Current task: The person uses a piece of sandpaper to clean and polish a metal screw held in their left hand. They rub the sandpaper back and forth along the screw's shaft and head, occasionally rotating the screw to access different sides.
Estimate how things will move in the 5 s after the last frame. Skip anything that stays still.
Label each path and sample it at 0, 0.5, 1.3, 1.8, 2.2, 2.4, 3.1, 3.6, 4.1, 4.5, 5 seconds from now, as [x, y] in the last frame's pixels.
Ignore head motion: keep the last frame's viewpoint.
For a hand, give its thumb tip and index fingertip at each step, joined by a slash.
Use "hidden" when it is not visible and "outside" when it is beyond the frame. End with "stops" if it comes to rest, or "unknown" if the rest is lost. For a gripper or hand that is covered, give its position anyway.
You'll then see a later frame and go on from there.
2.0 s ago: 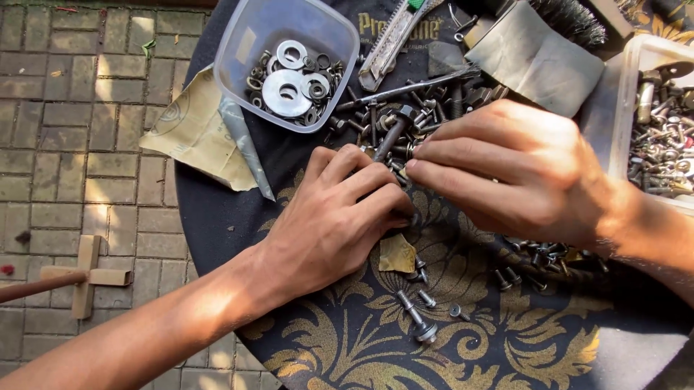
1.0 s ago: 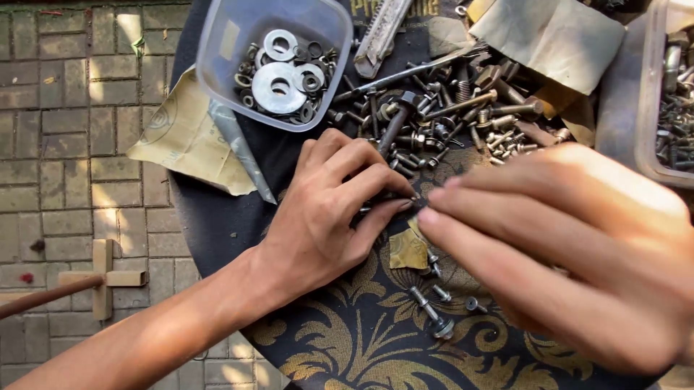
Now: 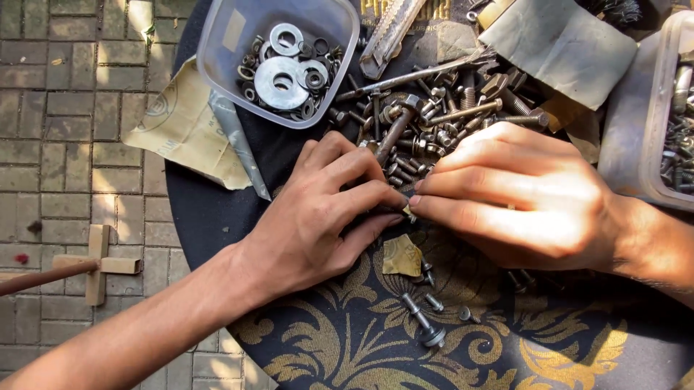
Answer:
metal hex-head screw: [411, 216] [404, 214] [406, 213] [406, 213] [405, 215] [404, 218] [408, 216] [409, 217] [421, 229] [410, 228] [405, 234]
small folded tan sandpaper piece: [410, 208] [427, 171] [429, 183] [427, 185] [430, 189] [429, 190] [429, 186] [445, 172] [467, 154] [445, 182] [451, 180]
left hand: [404, 216]/[399, 201] [401, 213]/[393, 203] [401, 211]/[393, 201] [399, 213]/[394, 203] [402, 213]/[392, 203] [401, 213]/[393, 203] [403, 213]/[394, 203] [407, 211]/[399, 204] [402, 214]/[415, 217] [398, 218]/[406, 217] [396, 221]/[404, 221]
right hand: [460, 233]/[417, 200] [444, 228]/[410, 208] [436, 228]/[417, 209] [434, 228]/[418, 209] [435, 235]/[412, 218] [429, 237]/[413, 220] [442, 200]/[429, 181] [465, 216]/[433, 187] [480, 214]/[446, 192] [472, 295]/[420, 252] [450, 271]/[413, 244]

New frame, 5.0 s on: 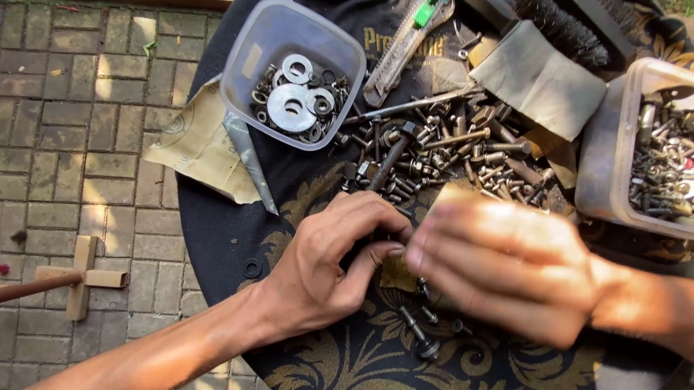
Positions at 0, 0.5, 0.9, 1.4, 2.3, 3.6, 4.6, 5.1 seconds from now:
metal hex-head screw: [404, 250] [404, 249] [405, 246] [408, 243] [407, 248] [408, 246] [411, 245] [394, 217]
small folded tan sandpaper piece: [446, 203] [448, 200] [445, 201] [447, 194] [434, 226] [439, 225] hidden hidden
left hand: [396, 239]/[404, 238] [395, 241]/[402, 235] [397, 235]/[404, 234] [395, 233]/[403, 236] [389, 233]/[404, 236] [389, 236]/[398, 236] [396, 237]/[402, 240] [385, 220]/[393, 222]
right hand: [446, 285]/[412, 259] [447, 282]/[414, 253] [455, 277]/[415, 245] [457, 273]/[420, 236] [446, 307]/[401, 287] [451, 315]/[405, 285] [475, 239]/[430, 206] [488, 244]/[450, 210]

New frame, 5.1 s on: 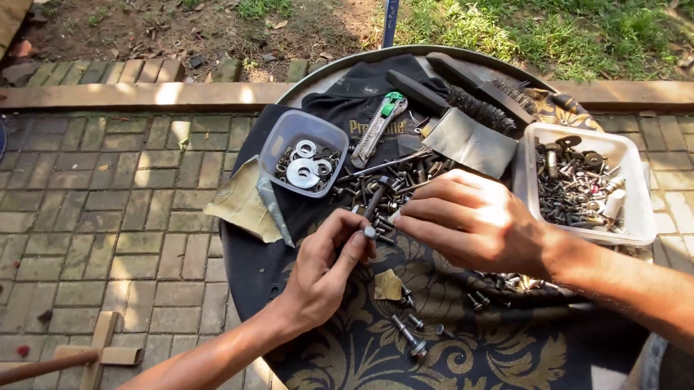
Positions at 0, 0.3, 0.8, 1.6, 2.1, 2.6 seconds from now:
small folded tan sandpaper piece: hidden [381, 185] [381, 203] [382, 209] [391, 209] [399, 210]
left hand: [363, 234]/[371, 238] [351, 229]/[359, 239] [354, 232]/[360, 240] [356, 235]/[357, 245] [364, 244]/[365, 241] [367, 239]/[363, 237]
right hand: [421, 235]/[399, 219] [382, 227]/[365, 215] [377, 254]/[361, 241] [376, 260]/[361, 249] [376, 225]/[369, 215] [395, 214]/[398, 195]

